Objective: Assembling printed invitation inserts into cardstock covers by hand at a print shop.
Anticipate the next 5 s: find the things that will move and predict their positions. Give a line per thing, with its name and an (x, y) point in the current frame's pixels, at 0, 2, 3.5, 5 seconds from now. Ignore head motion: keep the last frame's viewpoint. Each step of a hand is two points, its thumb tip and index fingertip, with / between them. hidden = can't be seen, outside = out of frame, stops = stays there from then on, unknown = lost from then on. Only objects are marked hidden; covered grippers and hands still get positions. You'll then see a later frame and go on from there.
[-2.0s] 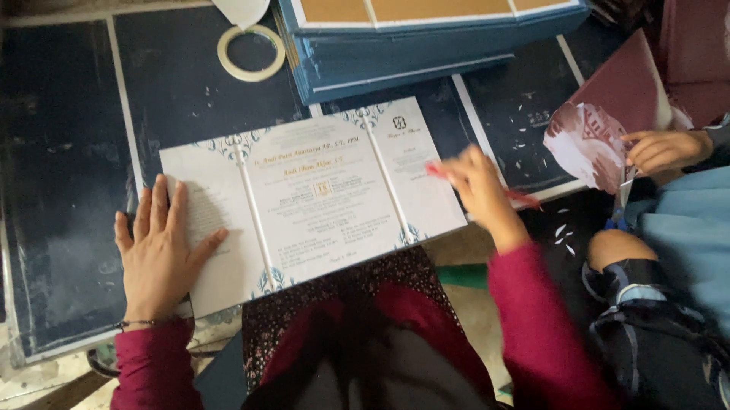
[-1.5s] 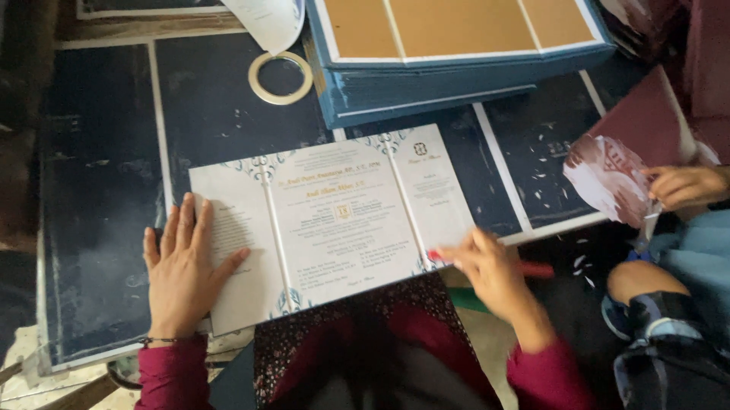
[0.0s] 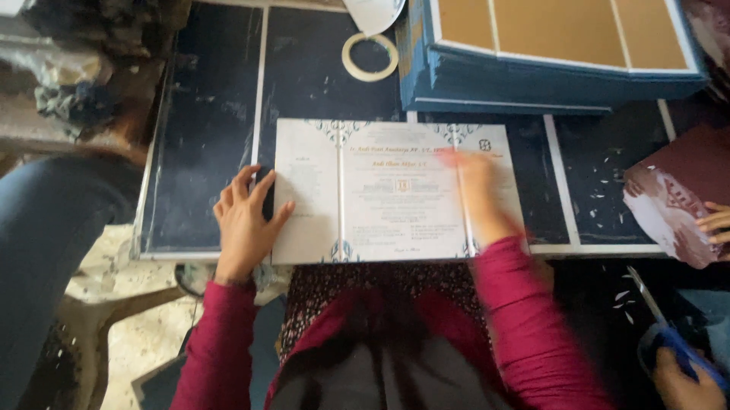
red plastic creasing stick: (479, 188) (528, 170) (566, 259) (521, 188)
assembled white trifold invitation: (397, 191) outside hidden outside
blue cardstock cover with tan panels: (559, 32) hidden (413, 159) (394, 184)
left hand: (294, 205)/(271, 176) (196, 372)/(201, 365) (354, 252)/(363, 231) (410, 260)/(414, 218)
right hand: (454, 165)/(441, 157) (534, 181)/(532, 165) (525, 202)/(524, 203) (457, 150)/(467, 160)

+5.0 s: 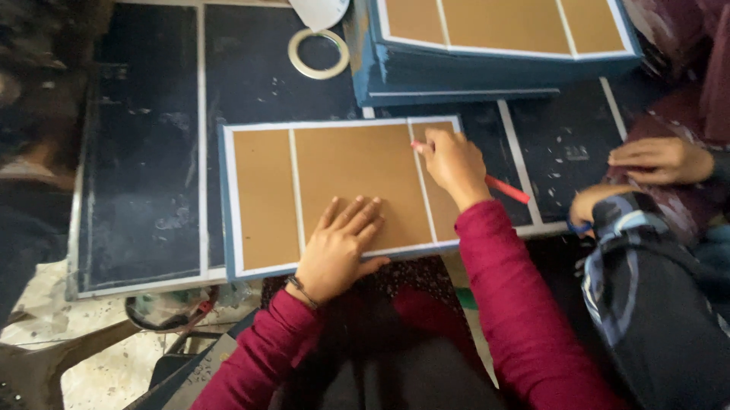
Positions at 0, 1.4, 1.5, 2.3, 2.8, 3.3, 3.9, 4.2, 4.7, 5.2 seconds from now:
red plastic creasing stick: (485, 179) (397, 271) (397, 264) (369, 148) (347, 164) (448, 231) (425, 227) (365, 251) (439, 245) (492, 241)
white printed invitation insert sheet: hidden hidden hidden (269, 24) (269, 24) (262, 19) (224, 19) (271, 103) (454, 234) (408, 209)
left hand: (384, 263)/(383, 220) (313, 275)/(305, 224) (312, 272)/(305, 225) (309, 274)/(304, 235) (294, 98)/(288, 87) (340, 7)/outside (172, 79)/(134, 26) (217, 211)/(186, 178) (399, 301)/(394, 274) (280, 228)/(277, 231)
right hand: (419, 146)/(430, 155) (313, 266)/(325, 263) (314, 265)/(321, 261) (303, 126)/(305, 122) (342, 166)/(352, 168) (442, 191)/(429, 188) (397, 191)/(396, 186) (332, 216)/(337, 213) (364, 213)/(370, 214) (471, 196)/(480, 197)

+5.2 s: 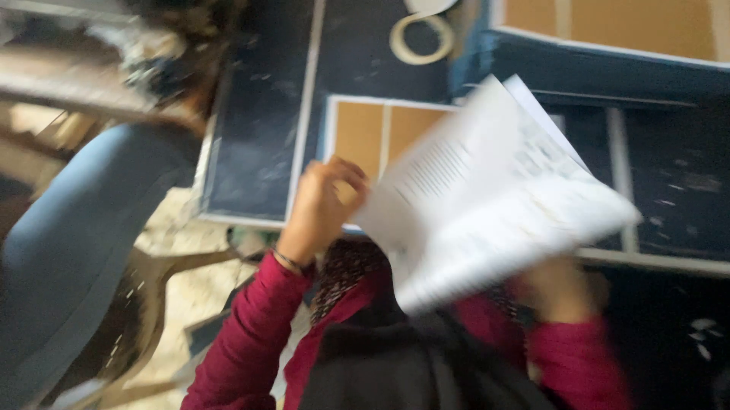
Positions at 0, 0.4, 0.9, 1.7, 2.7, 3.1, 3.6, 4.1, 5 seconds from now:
red plastic creasing stick: (573, 254) (613, 261) (611, 265) (607, 261) (594, 266) (592, 256) (593, 257) (595, 256) (591, 250)
white printed invitation insert sheet: (490, 199) (470, 170) (471, 166) (431, 179) (433, 173) (423, 185) (422, 186) (436, 184) (427, 182)
left hand: (366, 193)/(363, 194) (316, 202)/(314, 203) (320, 200)/(317, 202) (316, 210)/(311, 209) (445, 216)/(447, 181) (564, 192)/(569, 137) (566, 184)/(565, 132) (485, 177)/(474, 119) (343, 192)/(332, 161)
right hand: (561, 201)/(572, 205) (593, 232)/(605, 232) (593, 236)/(603, 237) (577, 239)/(583, 239) (568, 245)/(581, 233) (564, 245)/(570, 227) (565, 244)/(568, 227) (566, 247)/(575, 238) (565, 250)/(579, 249)

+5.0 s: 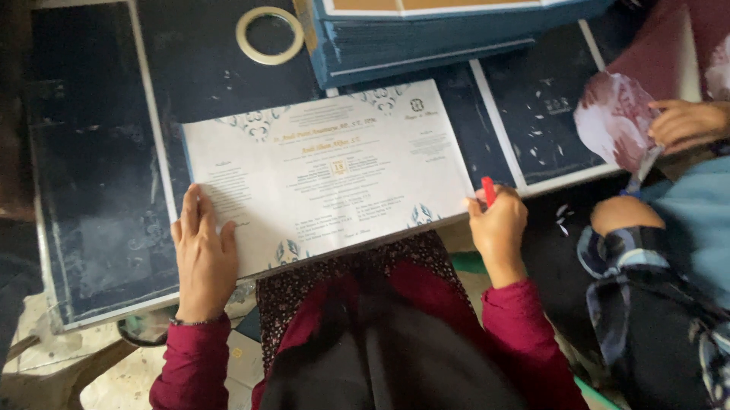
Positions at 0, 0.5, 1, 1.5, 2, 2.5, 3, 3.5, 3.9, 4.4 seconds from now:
red plastic creasing stick: (489, 195) (498, 216) (490, 199) (488, 273) (433, 230) (428, 222) (441, 271) (443, 285) (404, 137) (423, 218)
left hand: (234, 225)/(208, 196) (227, 250)/(199, 225) (354, 255)/(338, 207) (380, 204)/(372, 163) (398, 205)/(379, 153) (397, 208)/(379, 155) (394, 206)/(377, 153) (396, 212)/(392, 159) (398, 211)/(378, 153) (280, 186)/(271, 168)
right hand: (469, 202)/(480, 197) (475, 197)/(480, 196) (447, 174)/(470, 150) (477, 225)/(485, 201) (401, 174)/(400, 157) (404, 176)/(401, 159) (418, 216)/(415, 198) (422, 235)/(415, 213) (385, 98)/(379, 86) (411, 181)/(404, 160)

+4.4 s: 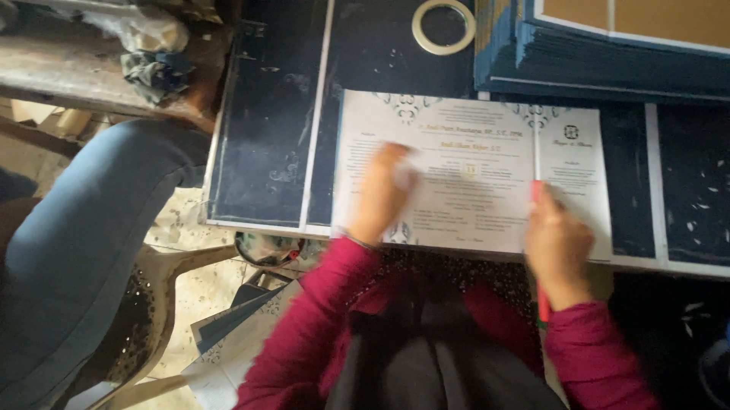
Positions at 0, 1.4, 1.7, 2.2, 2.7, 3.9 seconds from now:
red plastic creasing stick: (540, 251) (544, 245) (457, 289) (411, 173) (413, 248) hidden
white printed invitation insert sheet: (470, 173) (478, 182) (468, 177) (455, 174) (453, 171) (467, 187)
left hand: (413, 173)/(412, 153) (394, 164)/(385, 169) (347, 191)/(339, 196) (346, 189)/(337, 196) (346, 190)/(336, 197) (334, 191)/(334, 194)
right hand: (541, 210)/(541, 187) (543, 201)/(546, 184) (453, 238)/(448, 215) (400, 128)/(401, 118) (404, 201)/(406, 182) (413, 160)/(404, 136)

